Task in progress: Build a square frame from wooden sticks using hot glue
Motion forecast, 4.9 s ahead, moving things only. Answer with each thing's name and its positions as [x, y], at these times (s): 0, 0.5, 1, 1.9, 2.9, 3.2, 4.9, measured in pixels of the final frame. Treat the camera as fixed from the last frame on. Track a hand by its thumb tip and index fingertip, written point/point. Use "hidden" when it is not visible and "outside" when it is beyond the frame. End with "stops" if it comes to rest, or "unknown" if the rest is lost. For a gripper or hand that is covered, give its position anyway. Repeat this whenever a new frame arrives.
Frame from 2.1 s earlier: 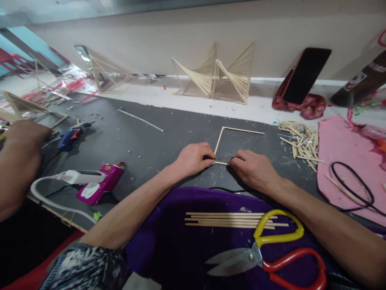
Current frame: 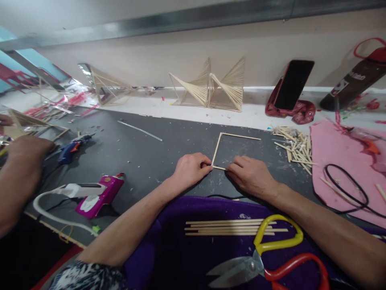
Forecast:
left hand: [210, 167]/[210, 166] [212, 166]/[211, 168] [209, 166]/[210, 170] [212, 161]/[210, 169] [208, 159]/[210, 160] [209, 158]/[210, 160] [211, 155]/[212, 155]
right hand: [231, 172]/[230, 171] [232, 171]/[233, 173] [231, 170]/[232, 173] [231, 170]/[231, 172] [233, 166]/[233, 167] [242, 161]/[238, 163] unknown

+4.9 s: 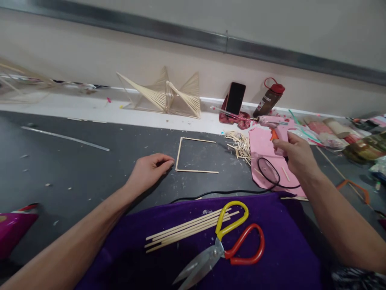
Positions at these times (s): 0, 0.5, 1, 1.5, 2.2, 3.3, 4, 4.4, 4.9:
pink hot glue gun: hidden [245, 118] [264, 110] [253, 119] [208, 157] [196, 163] stops
left hand: [172, 163]/[174, 163] [204, 129]/[207, 124] [208, 124]/[208, 119] [196, 132]/[199, 125] [175, 178]/[176, 172] stops

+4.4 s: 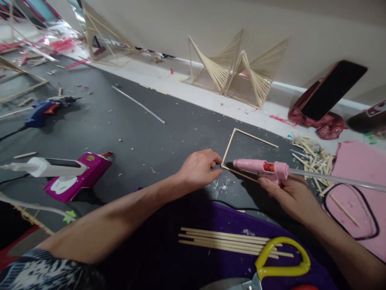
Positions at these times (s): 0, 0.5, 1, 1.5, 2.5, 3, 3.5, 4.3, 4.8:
pink hot glue gun: [264, 168] [261, 170] [261, 169] [266, 167] [307, 155] outside outside outside outside
right hand: [262, 181]/[263, 190] [259, 181]/[269, 198] [259, 181]/[263, 193] [262, 179]/[274, 197] [290, 170]/[289, 169] outside outside [246, 177]/[240, 175] [246, 175]/[243, 176]

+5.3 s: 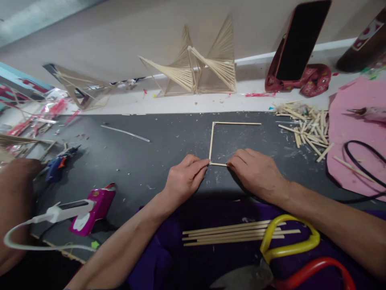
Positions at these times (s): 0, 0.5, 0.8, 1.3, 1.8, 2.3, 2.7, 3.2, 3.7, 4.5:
left hand: [205, 168]/[210, 161] [205, 169]/[207, 168] [203, 167]/[207, 164] [207, 175]/[209, 170] [210, 168]/[214, 162] [212, 165]/[211, 164] [209, 165]/[212, 164] [201, 160]/[195, 164] [200, 167]/[202, 166] [203, 168]/[202, 170]

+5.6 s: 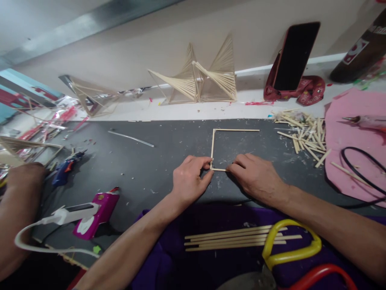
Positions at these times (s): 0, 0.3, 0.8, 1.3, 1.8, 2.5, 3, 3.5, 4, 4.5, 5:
left hand: [211, 170]/[212, 162] [210, 169]/[211, 161] [209, 168]/[210, 162] [208, 168]/[209, 162] [203, 159]/[201, 152] [205, 174]/[207, 162] [209, 175]/[214, 169] [207, 174]/[208, 176] [211, 174]/[218, 178] [219, 188]/[230, 186] [215, 180]/[226, 171]
right hand: [234, 172]/[231, 172] [233, 172]/[232, 173] [233, 172]/[231, 174] [234, 172]/[231, 173] [234, 173]/[230, 173] [234, 173]/[230, 172] [234, 173]/[231, 172] [236, 173]/[231, 172] [236, 171]/[229, 166] [235, 186]/[229, 187] [248, 161]/[248, 163]

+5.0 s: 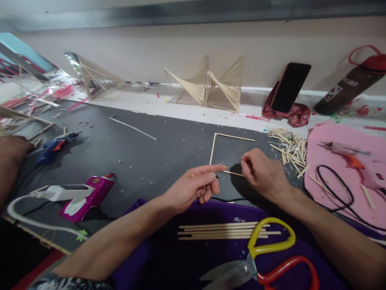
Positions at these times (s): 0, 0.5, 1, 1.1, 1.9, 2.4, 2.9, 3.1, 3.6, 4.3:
left hand: [217, 175]/[226, 169] [218, 179]/[207, 183] [220, 181]/[219, 184] [220, 184]/[222, 183] [216, 172]/[222, 186] [219, 177]/[232, 183] [211, 172]/[212, 172] [200, 159]/[197, 169] [197, 168]/[204, 165] [200, 168]/[205, 166]
right hand: [245, 164]/[245, 166] [238, 171]/[240, 175] [280, 138]/[276, 138] [291, 134]/[282, 131] [240, 177]/[233, 178] [228, 186]/[227, 182] [265, 149]/[259, 148] [285, 137]/[282, 127] [222, 181]/[212, 178] [215, 180]/[216, 181]

